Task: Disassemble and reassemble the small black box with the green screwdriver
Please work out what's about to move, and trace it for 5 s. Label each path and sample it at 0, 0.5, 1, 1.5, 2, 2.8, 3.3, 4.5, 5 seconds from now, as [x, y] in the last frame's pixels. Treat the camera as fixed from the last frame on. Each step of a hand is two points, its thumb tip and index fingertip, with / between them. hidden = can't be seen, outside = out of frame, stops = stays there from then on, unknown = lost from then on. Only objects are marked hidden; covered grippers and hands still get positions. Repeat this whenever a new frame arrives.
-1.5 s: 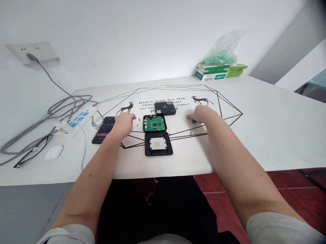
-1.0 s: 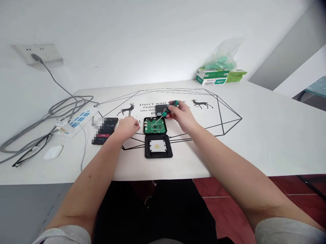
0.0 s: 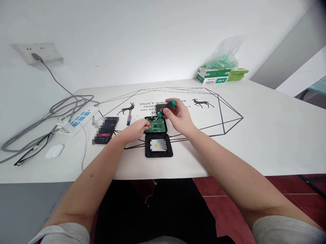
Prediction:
green and black screwdriver: [163, 113] [164, 112] [161, 113] [153, 120] stops
left hand: [146, 126]/[148, 130] [147, 127]/[147, 131] [150, 130]/[149, 134] [150, 139]/[151, 142] [148, 135]/[152, 138] [138, 121]/[141, 124] [138, 120]/[139, 124] [150, 126]/[148, 130] [149, 135]/[148, 135]
right hand: [163, 108]/[166, 102] [163, 108]/[166, 102] [157, 116]/[159, 98] [155, 120]/[147, 103] [151, 124]/[147, 113] [154, 120]/[158, 115] [162, 116]/[149, 113] [155, 118]/[148, 112] [152, 120]/[154, 113]

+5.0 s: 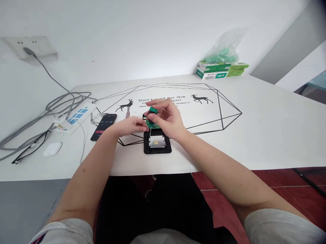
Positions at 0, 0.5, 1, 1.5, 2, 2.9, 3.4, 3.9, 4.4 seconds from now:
green and black screwdriver: [152, 118] [152, 118] [150, 119] [159, 111] [163, 106] [163, 107] [158, 111] [148, 125] [149, 126]
left hand: [148, 131]/[147, 132] [147, 135]/[148, 135] [147, 134]/[147, 135] [149, 134]/[147, 135] [151, 128]/[147, 132] [152, 131]/[146, 133] [151, 141]/[149, 141] unknown
right hand: [150, 116]/[152, 109] [146, 118]/[147, 110] [146, 119]/[144, 109] [158, 109]/[162, 97] [165, 101]/[170, 90] [164, 99]/[168, 91] [160, 107]/[159, 94] [149, 126]/[140, 114] [154, 122]/[142, 115]

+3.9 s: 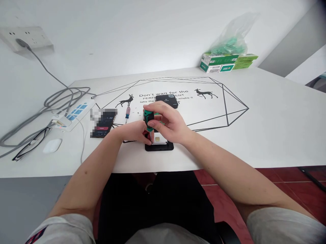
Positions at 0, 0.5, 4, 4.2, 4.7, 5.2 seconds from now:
green and black screwdriver: [149, 122] [150, 123] [152, 124] [151, 122] [148, 125] [155, 115]
right hand: [151, 123]/[141, 110] [155, 118]/[143, 111] [151, 121]/[149, 112] [156, 115]/[150, 111] [151, 122]/[147, 115] [153, 114]/[158, 100]

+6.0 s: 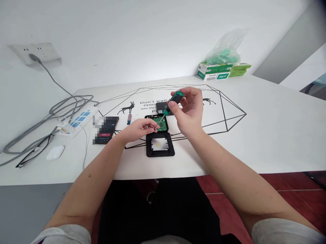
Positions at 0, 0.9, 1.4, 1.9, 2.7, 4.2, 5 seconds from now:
green and black screwdriver: [170, 107] [172, 108] [167, 120] [168, 121] [172, 122] stops
left hand: [156, 131]/[157, 130] [158, 133]/[160, 128] [153, 128]/[156, 125] [152, 129]/[155, 128] [151, 128]/[154, 128] [150, 128]/[153, 129] [164, 151]/[166, 142]
right hand: [169, 105]/[179, 92] [169, 108]/[177, 90] [160, 121]/[164, 110] [158, 124]/[162, 113] [160, 124]/[170, 112] [159, 122]/[170, 112] [161, 125]/[171, 114]

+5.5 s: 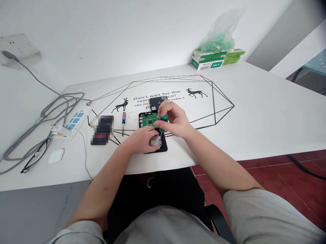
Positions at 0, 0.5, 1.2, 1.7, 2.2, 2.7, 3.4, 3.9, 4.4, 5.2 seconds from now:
green and black screwdriver: [162, 125] [161, 124] [173, 109] [176, 112] stops
black box cover with metal plate and label: [154, 142] [154, 141] [153, 138] [144, 116] [150, 119] [150, 120] stops
left hand: [157, 146]/[157, 139] [156, 147]/[157, 139] [155, 143]/[155, 136] [146, 123]/[142, 115] [141, 129]/[140, 116] [142, 128]/[142, 120] [133, 120]/[135, 119] [136, 116]/[138, 119] [141, 114]/[143, 116] [128, 115]/[130, 119]
right hand: [155, 124]/[163, 118] [159, 127]/[164, 118] [167, 103]/[169, 96] [152, 131]/[148, 108] [156, 130]/[147, 113] [152, 132]/[147, 115] stops

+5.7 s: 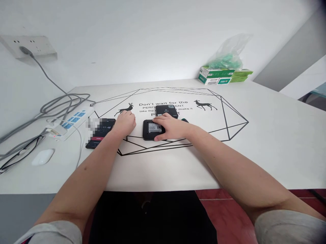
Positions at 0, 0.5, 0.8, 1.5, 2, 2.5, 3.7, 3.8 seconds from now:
left hand: [134, 120]/[135, 122] [149, 132]/[147, 134] [144, 128]/[147, 130] [131, 119]/[135, 121] [148, 118]/[150, 119] [147, 120]/[148, 119] [148, 123]/[148, 123] [148, 123]/[149, 122]
right hand: [154, 140]/[151, 123] [154, 141]/[152, 126] [154, 140]/[151, 124] [154, 141]/[150, 124] [152, 121]/[153, 119] [160, 118]/[158, 118] [165, 124]/[160, 125] [166, 124]/[162, 125]

